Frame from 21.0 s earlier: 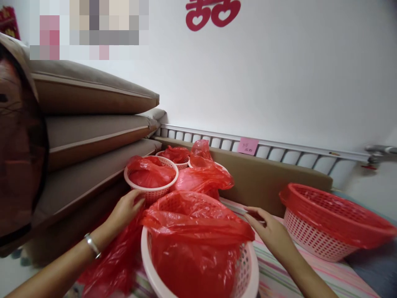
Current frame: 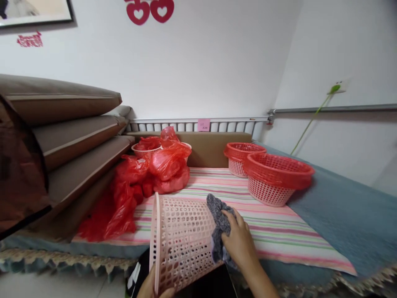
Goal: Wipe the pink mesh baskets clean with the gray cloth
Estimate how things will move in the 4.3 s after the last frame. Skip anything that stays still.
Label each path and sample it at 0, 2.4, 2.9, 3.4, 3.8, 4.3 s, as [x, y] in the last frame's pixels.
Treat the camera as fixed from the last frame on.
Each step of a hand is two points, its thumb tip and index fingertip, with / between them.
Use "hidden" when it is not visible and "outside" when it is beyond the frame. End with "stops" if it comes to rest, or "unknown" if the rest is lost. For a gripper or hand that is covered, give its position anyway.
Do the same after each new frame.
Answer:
pink mesh basket: [185, 242] [242, 260] [217, 235] [200, 233] [190, 238] [175, 238]
gray cloth: [219, 225] [297, 267] [189, 208] [230, 224] [201, 206] [213, 229]
right hand: [228, 229]/[223, 210] [313, 267]/[301, 239] [202, 210]/[197, 202] [229, 209]/[225, 203] [207, 199]/[203, 193] [211, 206]/[212, 203]

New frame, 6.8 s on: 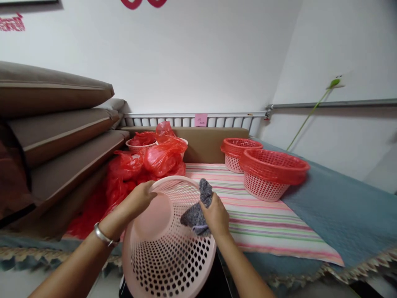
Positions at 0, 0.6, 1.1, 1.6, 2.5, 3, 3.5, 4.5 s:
pink mesh basket: [169, 236] [168, 241] [173, 241] [185, 237] [206, 258] [208, 227] [204, 209] [202, 201]
gray cloth: [199, 211] [204, 217] [210, 252] [229, 272] [206, 282] [207, 236] [203, 223] [198, 206]
left hand: [157, 191]/[161, 190] [152, 202]/[159, 196] [150, 208]/[155, 198] [151, 227]/[147, 208] outside/[185, 283] [177, 245]/[182, 238] [175, 213]/[177, 216] [175, 213]/[177, 219]
right hand: [203, 199]/[209, 194] [205, 202]/[207, 192] [213, 238]/[219, 229] [231, 253]/[234, 247] [199, 248]/[201, 224] [194, 217]/[196, 208] unknown

